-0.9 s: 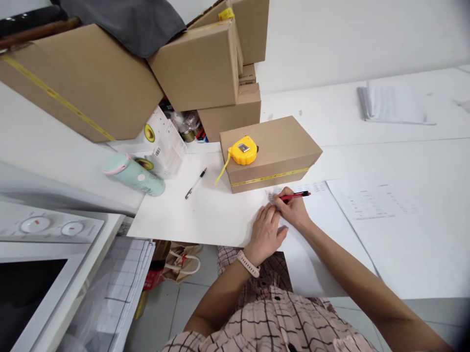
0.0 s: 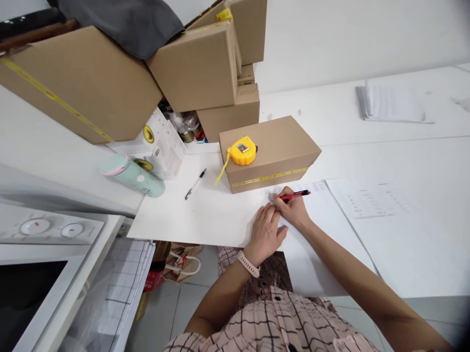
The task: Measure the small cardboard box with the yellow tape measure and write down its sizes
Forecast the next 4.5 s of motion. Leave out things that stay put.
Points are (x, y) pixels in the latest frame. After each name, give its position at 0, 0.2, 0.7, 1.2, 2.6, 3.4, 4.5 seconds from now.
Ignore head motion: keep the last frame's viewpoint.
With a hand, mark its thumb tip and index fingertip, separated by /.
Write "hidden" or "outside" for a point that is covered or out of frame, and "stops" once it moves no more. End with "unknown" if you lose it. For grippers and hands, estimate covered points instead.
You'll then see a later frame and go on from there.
yellow tape measure: (243, 151) (243, 151) (243, 151) (243, 151) (244, 150) (251, 160) (204, 155)
red and black pen: (294, 196) (295, 195) (294, 195) (294, 195) (320, 217) stops
left hand: (286, 228)/(284, 212) (286, 228)/(283, 213) (286, 228)/(284, 212) (286, 227)/(283, 213) (254, 159)/(242, 141) (260, 165)/(245, 147) (203, 147)/(201, 151)
right hand: (274, 196)/(282, 201) (275, 195)/(282, 201) (275, 196)/(282, 201) (276, 196)/(283, 201) (335, 211)/(320, 195) (330, 137)/(324, 142) (297, 132)/(301, 142)

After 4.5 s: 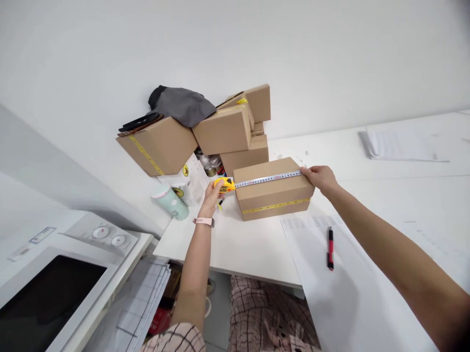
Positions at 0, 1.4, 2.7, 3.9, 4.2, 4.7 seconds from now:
yellow tape measure: (224, 185) (291, 210) (240, 198) (285, 229) (281, 264) (285, 296)
small cardboard box with yellow tape stripe: (273, 189) (273, 189) (274, 177) (270, 175) (267, 184) (267, 179)
left hand: (224, 179)/(223, 182) (289, 194)/(292, 201) (247, 192)/(242, 187) (287, 229)/(285, 216) (286, 275)/(286, 244) (294, 325)/(288, 278)
right hand: (300, 169)/(304, 176) (270, 163)/(266, 162) (293, 148)/(294, 155) (284, 153)/(276, 145) (281, 176)/(278, 167) (326, 208)/(315, 200)

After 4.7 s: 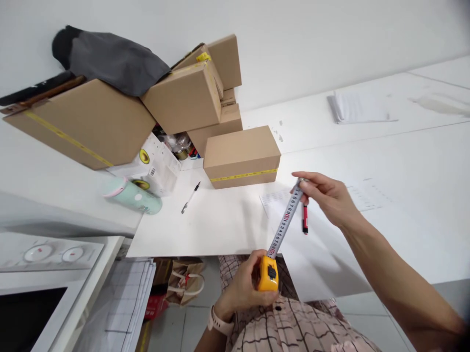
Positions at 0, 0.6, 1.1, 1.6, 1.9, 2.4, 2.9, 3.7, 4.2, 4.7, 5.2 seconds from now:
yellow tape measure: (268, 275) (240, 224) (228, 216) stops
red and black pen: (305, 216) (305, 216) (307, 203) (292, 194) (293, 197) (290, 196) (288, 196) (288, 194) (286, 193) (285, 191) (282, 190)
left hand: (278, 298)/(270, 254) (249, 234)/(233, 208) (266, 225)/(263, 210) (286, 232)/(281, 216) stops
right hand: (304, 182)/(292, 174) (299, 205)/(306, 200) (296, 201)/(291, 196) (273, 193)/(278, 197) (273, 196)/(281, 200) (273, 197)/(281, 204) stops

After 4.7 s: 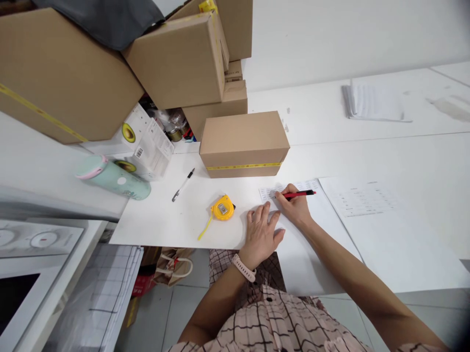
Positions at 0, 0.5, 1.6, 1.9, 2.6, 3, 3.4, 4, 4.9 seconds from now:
yellow tape measure: (222, 208) (222, 208) (229, 210) (253, 216) (180, 134) (185, 133) (186, 133) (255, 209) (247, 171)
red and black pen: (297, 194) (296, 194) (317, 212) stops
left hand: (283, 230)/(279, 213) (283, 230)/(279, 213) (238, 217)/(227, 199) (262, 227)/(254, 202) unknown
right hand: (275, 192)/(284, 199) (276, 193)/(284, 199) (292, 206)/(281, 201) (269, 204)/(259, 203) (279, 124)/(287, 126) (271, 127)/(276, 130) (271, 128)/(277, 134) (246, 116)/(248, 122) (247, 101)/(246, 106)

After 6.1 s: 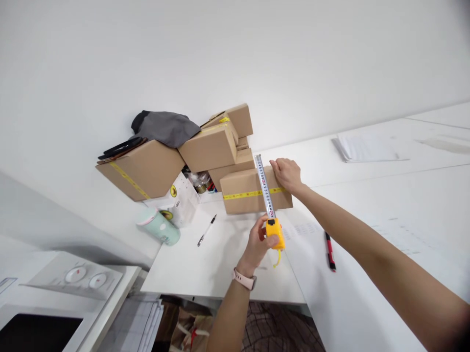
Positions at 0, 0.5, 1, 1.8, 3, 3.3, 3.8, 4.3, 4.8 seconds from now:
yellow tape measure: (275, 235) (276, 238) (276, 243) (233, 218) (287, 229) (290, 228) (300, 231) stops
small cardboard box with yellow tape stripe: (256, 190) (256, 188) (256, 190) (257, 189) (263, 183) stops
left hand: (279, 237)/(275, 220) (281, 243)/(276, 225) (280, 242)/(278, 232) (233, 215)/(231, 210) (292, 225)/(288, 220) (296, 224)/(290, 221) (309, 235)/(296, 219) (311, 238)/(296, 222) (312, 239)/(297, 223)
right hand: (272, 160)/(275, 170) (267, 156)/(271, 167) (259, 165)/(270, 168) (265, 163)/(273, 168) (271, 149)/(274, 161) (265, 152)/(275, 166) (264, 155)/(274, 164) stops

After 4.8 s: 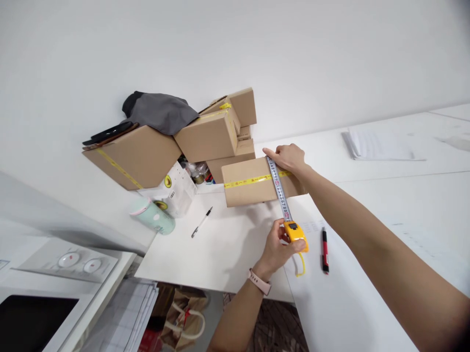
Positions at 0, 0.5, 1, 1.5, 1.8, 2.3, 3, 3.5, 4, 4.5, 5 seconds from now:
yellow tape measure: (295, 236) (288, 259) (280, 317) (284, 322) (267, 281) (237, 237) stops
red and black pen: (325, 249) (325, 249) (325, 249) (325, 249) (325, 249) (322, 252) (308, 234) stops
small cardboard box with yellow tape stripe: (262, 181) (262, 182) (251, 192) stops
left hand: (307, 243)/(293, 223) (299, 274)/(283, 236) (292, 349)/(276, 285) outside/(274, 278) (273, 298)/(248, 247) (239, 244)/(234, 221) (310, 278)/(297, 248) (311, 278)/(297, 248) unknown
right hand: (265, 149)/(275, 158) (272, 146)/(277, 158) (275, 191)/(270, 191) (310, 271)/(314, 290) (315, 257)/(325, 271) (321, 242)/(315, 238) (289, 227)/(295, 232) (292, 232)/(302, 239) stops

